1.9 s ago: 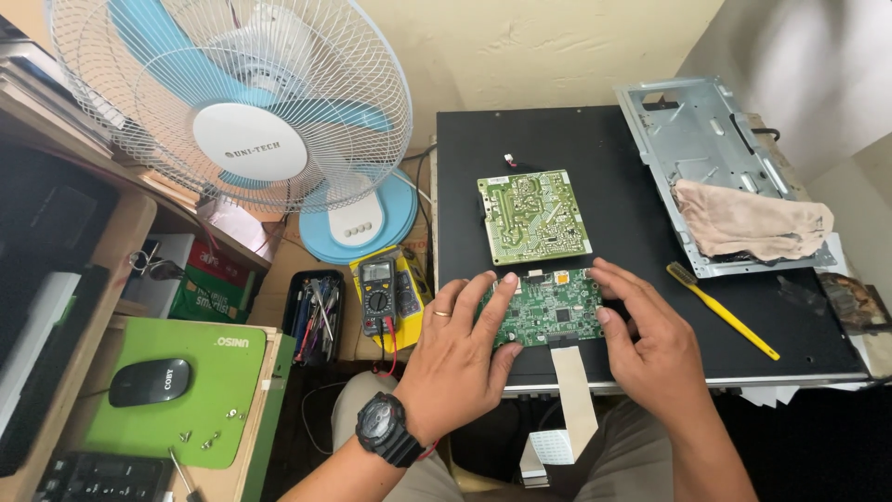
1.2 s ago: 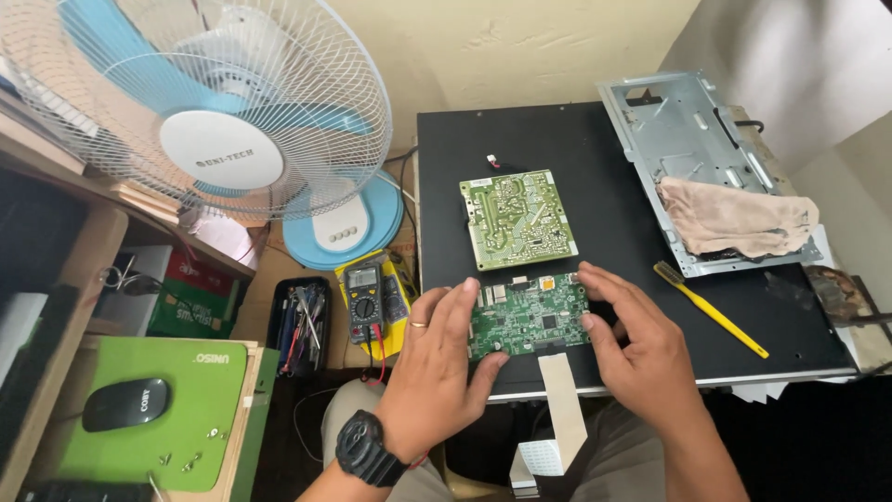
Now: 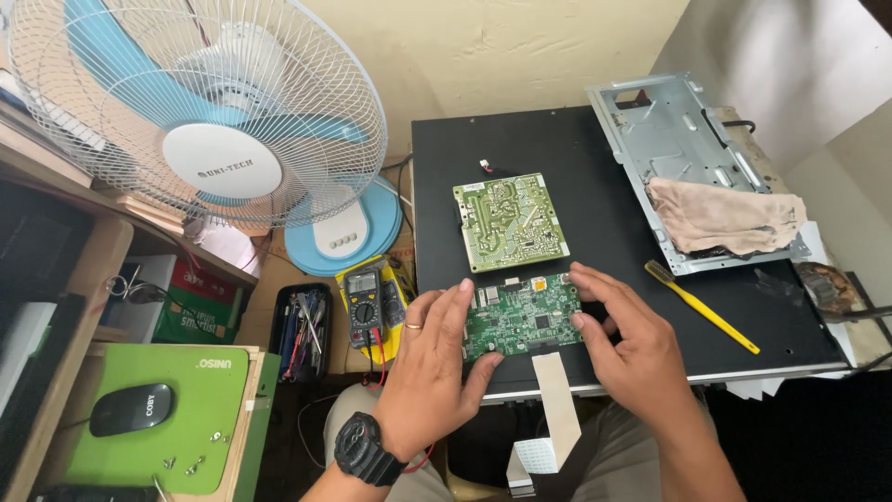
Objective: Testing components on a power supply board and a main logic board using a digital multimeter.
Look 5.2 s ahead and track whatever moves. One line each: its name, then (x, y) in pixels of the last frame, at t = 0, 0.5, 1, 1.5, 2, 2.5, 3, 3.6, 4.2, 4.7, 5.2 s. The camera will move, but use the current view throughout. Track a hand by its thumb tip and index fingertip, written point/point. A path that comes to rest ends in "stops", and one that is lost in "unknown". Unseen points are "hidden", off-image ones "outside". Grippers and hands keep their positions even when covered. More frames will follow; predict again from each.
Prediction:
left hand: (498, 353)/(466, 285) (499, 354)/(468, 285) (498, 355)/(468, 285) (499, 355)/(468, 286) (499, 354)/(466, 286) (501, 355)/(482, 293) (501, 355)/(479, 294) (499, 355)/(477, 295) (468, 356)/(447, 303) outside/(351, 466) (330, 481)/(336, 485)
right hand: (578, 318)/(570, 278) (580, 319)/(569, 278) (578, 319)/(569, 279) (578, 319)/(569, 279) (579, 319)/(570, 280) (575, 324)/(565, 288) (566, 325)/(558, 293) (563, 325)/(553, 300) (574, 321)/(564, 301) (592, 382)/(582, 363) outside

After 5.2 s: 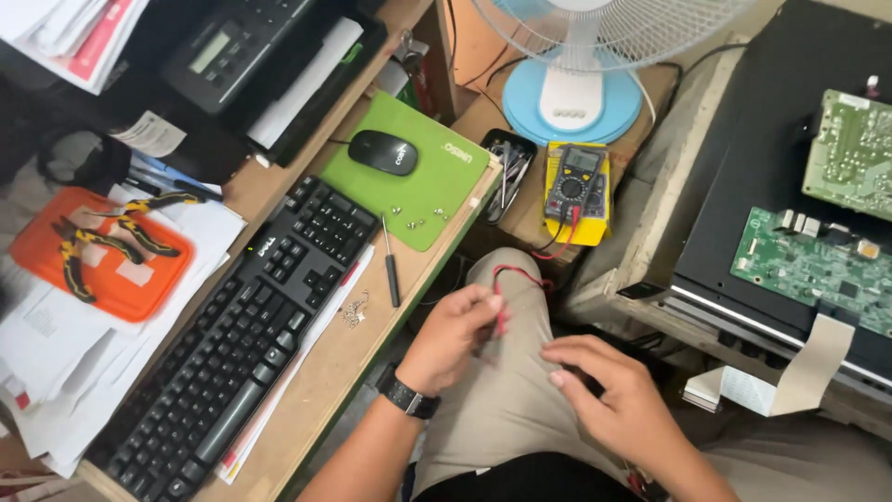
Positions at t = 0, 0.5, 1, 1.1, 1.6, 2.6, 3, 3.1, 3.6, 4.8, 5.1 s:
red-lead multimeter probe: hidden (674, 367) outside (886, 381) (722, 223) (792, 346) (790, 352) (795, 354) (795, 352) (741, 214) (726, 211)
black-lead multimeter probe: hidden hidden outside outside outside (841, 374) (837, 354) (841, 358) (831, 384) outside outside
left hand: (501, 304)/(503, 311) (713, 320)/(730, 241) outside outside (732, 209)/(760, 157) (593, 317)/(606, 317) (573, 186)/(563, 186) (577, 189)/(565, 184) (757, 299)/(790, 305) (782, 220)/(777, 219) (772, 224)/(767, 224)
right hand: (554, 376)/(541, 357) (631, 375)/(645, 343) outside/(854, 386) outside/(887, 375) outside (815, 335)/(791, 309) (807, 337)/(788, 307) (811, 335)/(791, 312) (798, 342)/(785, 315) outside outside

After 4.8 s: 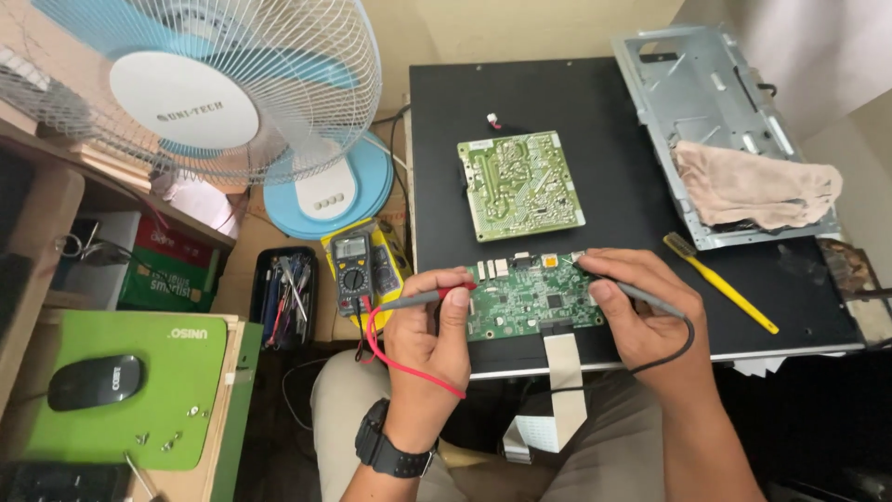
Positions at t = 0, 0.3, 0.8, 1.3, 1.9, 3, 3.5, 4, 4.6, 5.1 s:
red-lead multimeter probe: (429, 296) (422, 294) (434, 299) (435, 301) (433, 301) (484, 312) (493, 313) stops
black-lead multimeter probe: (634, 291) (633, 296) (634, 303) (652, 301) (639, 301) (612, 309) (613, 311) (609, 309) (614, 306) (615, 303)
left hand: (457, 289)/(464, 280) (457, 290)/(462, 284) (466, 296)/(470, 292) (464, 295)/(473, 293) (464, 291)/(473, 292) (511, 310)/(512, 307) (518, 312)/(517, 308) (516, 312)/(518, 309) (514, 309)/(513, 306) (514, 304)/(515, 298)
right hand: (595, 283)/(584, 264) (594, 285)/(586, 276) (597, 291)/(594, 299) (612, 279)/(605, 292) (594, 281)/(590, 296) (574, 303)/(569, 307) (573, 305)/(569, 305) (571, 304)/(568, 306) (579, 297)/(573, 299) (582, 296)/(567, 294)

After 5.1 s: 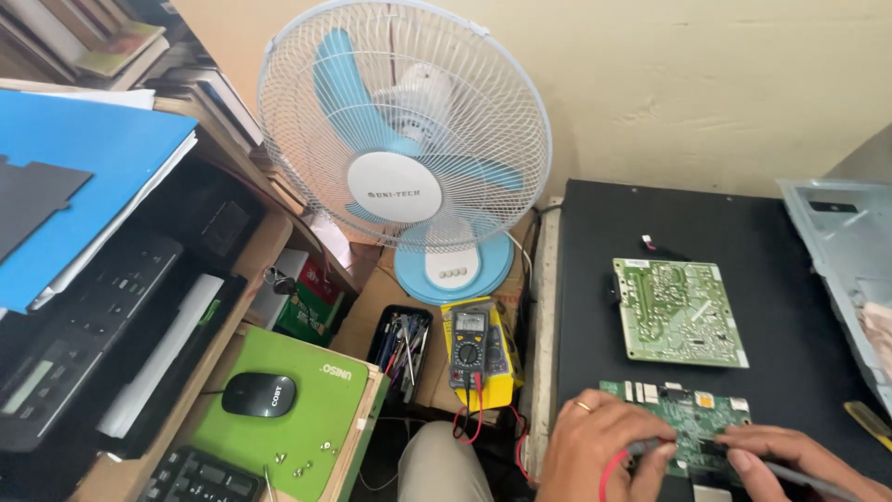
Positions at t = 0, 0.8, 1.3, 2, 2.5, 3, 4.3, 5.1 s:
black-lead multimeter probe: (778, 470) (790, 481) (783, 472) (787, 475) (790, 474) (785, 476) (789, 479) (823, 488)
left hand: (673, 444)/(672, 437) (670, 441)/(670, 434) (675, 445)/(680, 440) (676, 448)/(678, 444) (671, 446)/(676, 441) (662, 444)/(666, 439) (672, 445)/(674, 443) (491, 365)/(447, 349)
right hand: (734, 449)/(714, 441) (739, 454)/(721, 449) (736, 448)/(727, 454) (736, 449)/(729, 456) (733, 448)/(725, 452) (736, 447)/(733, 455) (732, 450)/(731, 457) (773, 434)/(749, 423)

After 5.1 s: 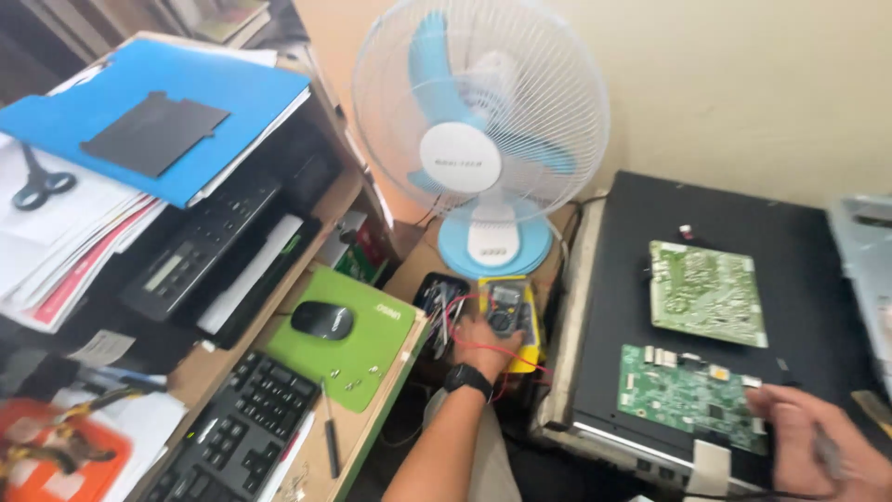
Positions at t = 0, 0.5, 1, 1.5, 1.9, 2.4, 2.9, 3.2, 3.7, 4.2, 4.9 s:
dark green logic board with ribbon cable: (690, 399) (690, 399) (690, 399) (690, 399) (690, 399) (690, 399) (690, 399) (690, 399) (664, 384) (713, 402) (730, 407)
light green power supply board: (705, 293) (705, 293) (705, 293) (705, 293) (705, 293) (707, 294) (774, 304) stops
gray digital multimeter: (502, 312) (493, 348) (602, 383) (780, 425) (701, 408) (588, 308) (634, 278) (649, 273) (642, 268) (649, 271) (651, 272)
black-lead multimeter probe: (824, 449) (760, 447) (671, 445) outside (852, 463) (684, 312) (729, 302) (772, 383) (702, 382) (737, 380) (768, 397)
left hand: (521, 334)/(482, 315) (494, 382)/(523, 347) (596, 408)/(617, 368) (789, 477)/(791, 405) (718, 462)/(717, 412) (612, 331)/(606, 304) (653, 309)/(647, 275) (665, 303)/(661, 272) (656, 289)/(653, 267) (675, 294)/(653, 273) (662, 300)/(628, 255)
right hand: (784, 399)/(763, 390) (772, 452)/(737, 409) (634, 475)/(627, 415) outside/(856, 469) (783, 421)/(785, 390) (642, 327)/(648, 295) (692, 310)/(708, 281) (733, 362)/(730, 341) (681, 383)/(668, 352) (716, 377)/(715, 366) (743, 390)/(746, 369)

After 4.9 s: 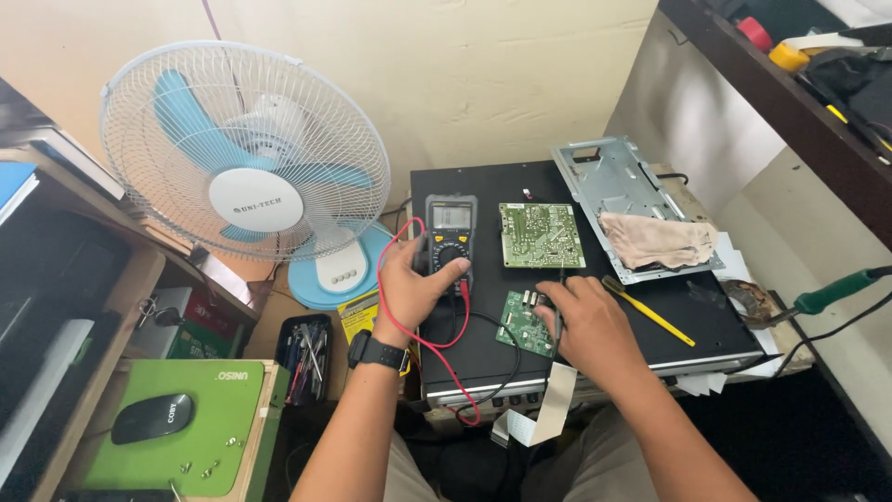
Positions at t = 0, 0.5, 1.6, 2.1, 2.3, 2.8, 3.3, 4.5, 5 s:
dark green logic board with ribbon cable: (539, 326) (537, 327) (642, 244) (640, 245) (652, 253) stops
light green power supply board: (541, 236) (541, 236) (541, 236) (541, 236) (541, 236) (541, 236) (539, 240) (548, 328) (545, 326)
red-lead multimeter probe: hidden (513, 363) (450, 330) (451, 331) (455, 331) (458, 327) (457, 332) (476, 375) (499, 376)
black-lead multimeter probe: (559, 307) (557, 308) (675, 224) (665, 219) (699, 289) (583, 296) hidden (634, 363) (630, 362)
left hand: (465, 263)/(432, 237) (524, 382)/(496, 379) (481, 325)/(478, 336) (485, 326)/(483, 338) (484, 326)/(483, 335) (488, 323)/(488, 335) (485, 325)/(484, 339) (479, 385)/(483, 353) (521, 383)/(509, 346)
right hand: (543, 309)/(541, 292) (542, 308)/(539, 296) (648, 218)/(642, 214) (642, 224)/(639, 202) (652, 266)/(680, 287) (559, 281)/(558, 259) (529, 288)/(502, 195) (590, 362)/(586, 341) (598, 360)/(591, 339)

